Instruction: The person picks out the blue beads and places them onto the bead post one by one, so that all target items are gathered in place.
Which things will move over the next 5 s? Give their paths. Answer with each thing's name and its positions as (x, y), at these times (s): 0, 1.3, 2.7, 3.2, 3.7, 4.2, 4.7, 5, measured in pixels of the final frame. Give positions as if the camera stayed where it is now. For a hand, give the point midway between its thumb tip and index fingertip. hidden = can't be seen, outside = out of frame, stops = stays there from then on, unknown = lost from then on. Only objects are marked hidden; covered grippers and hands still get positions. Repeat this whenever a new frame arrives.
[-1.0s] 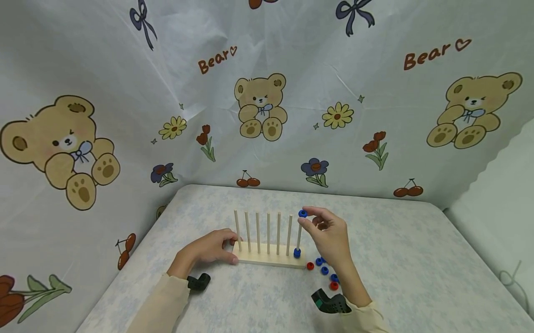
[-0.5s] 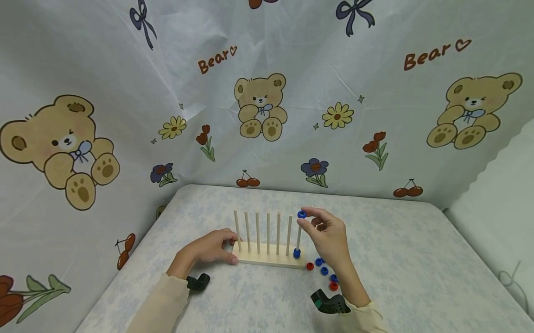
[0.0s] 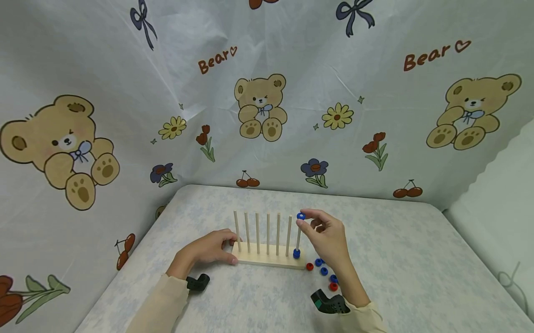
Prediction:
blue bead: (301, 216) (297, 248) stops
right hand: (303, 218) (306, 219) (327, 212) (342, 209) (350, 209) (347, 223) (346, 245) (347, 255)

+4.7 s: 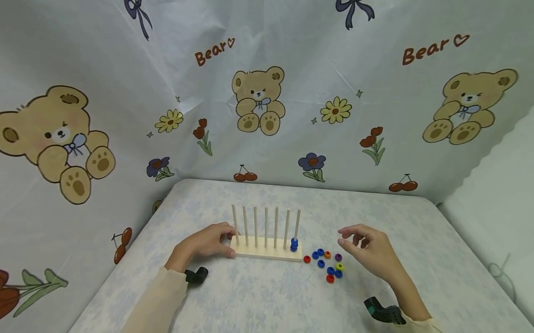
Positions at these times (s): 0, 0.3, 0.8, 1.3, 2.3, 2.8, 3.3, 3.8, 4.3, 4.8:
blue bead: (339, 274) (339, 274) (339, 274) (339, 274) (338, 274) (339, 273) (339, 272) (340, 269) (339, 260) (338, 250)
right hand: (343, 239) (344, 249) (341, 262) (339, 272) (341, 278) (341, 278) (342, 277) (342, 272) (341, 263) (341, 254)

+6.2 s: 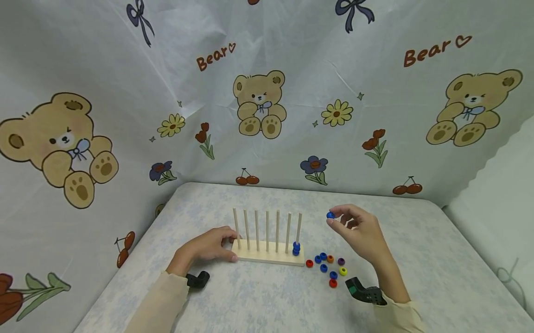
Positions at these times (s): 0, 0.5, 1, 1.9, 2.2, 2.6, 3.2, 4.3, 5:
blue bead: (330, 216) (325, 213) (312, 211) (303, 212) (303, 211) (302, 211) (301, 214) (297, 241) (297, 241)
right hand: (334, 219) (328, 215) (315, 215) (305, 214) (305, 215) (304, 214) (302, 215) (303, 217) (311, 214)

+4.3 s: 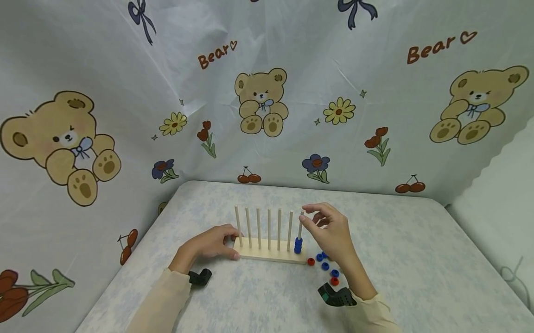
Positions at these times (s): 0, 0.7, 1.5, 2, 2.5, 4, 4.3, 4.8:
right hand: (305, 215) (313, 213) (325, 209) (329, 209) (340, 214) (339, 252) (339, 258) (339, 263)

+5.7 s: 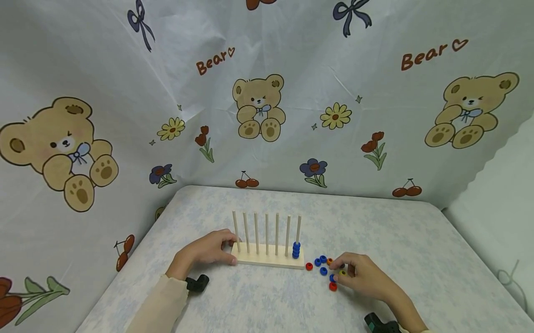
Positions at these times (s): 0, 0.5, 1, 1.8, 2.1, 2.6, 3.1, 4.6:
blue bead: (333, 277) (333, 277) (333, 277) (333, 278) (333, 278) (333, 278) (333, 275) (327, 242)
right hand: (335, 275) (335, 277) (335, 280) (335, 281) (335, 281) (335, 282) (334, 278) (330, 246)

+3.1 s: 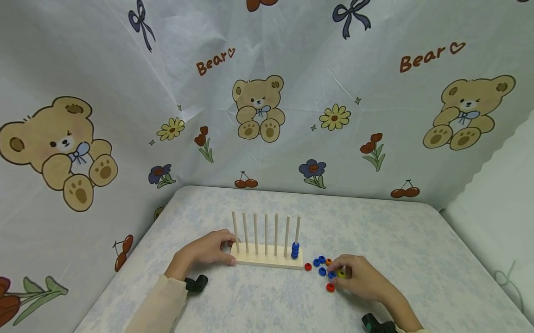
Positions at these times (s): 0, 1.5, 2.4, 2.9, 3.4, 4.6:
blue bead: (332, 275) (326, 242) (321, 224) (317, 217) (312, 211) (304, 213)
right hand: (333, 278) (329, 246) (324, 226) (319, 219) (315, 214) (306, 216)

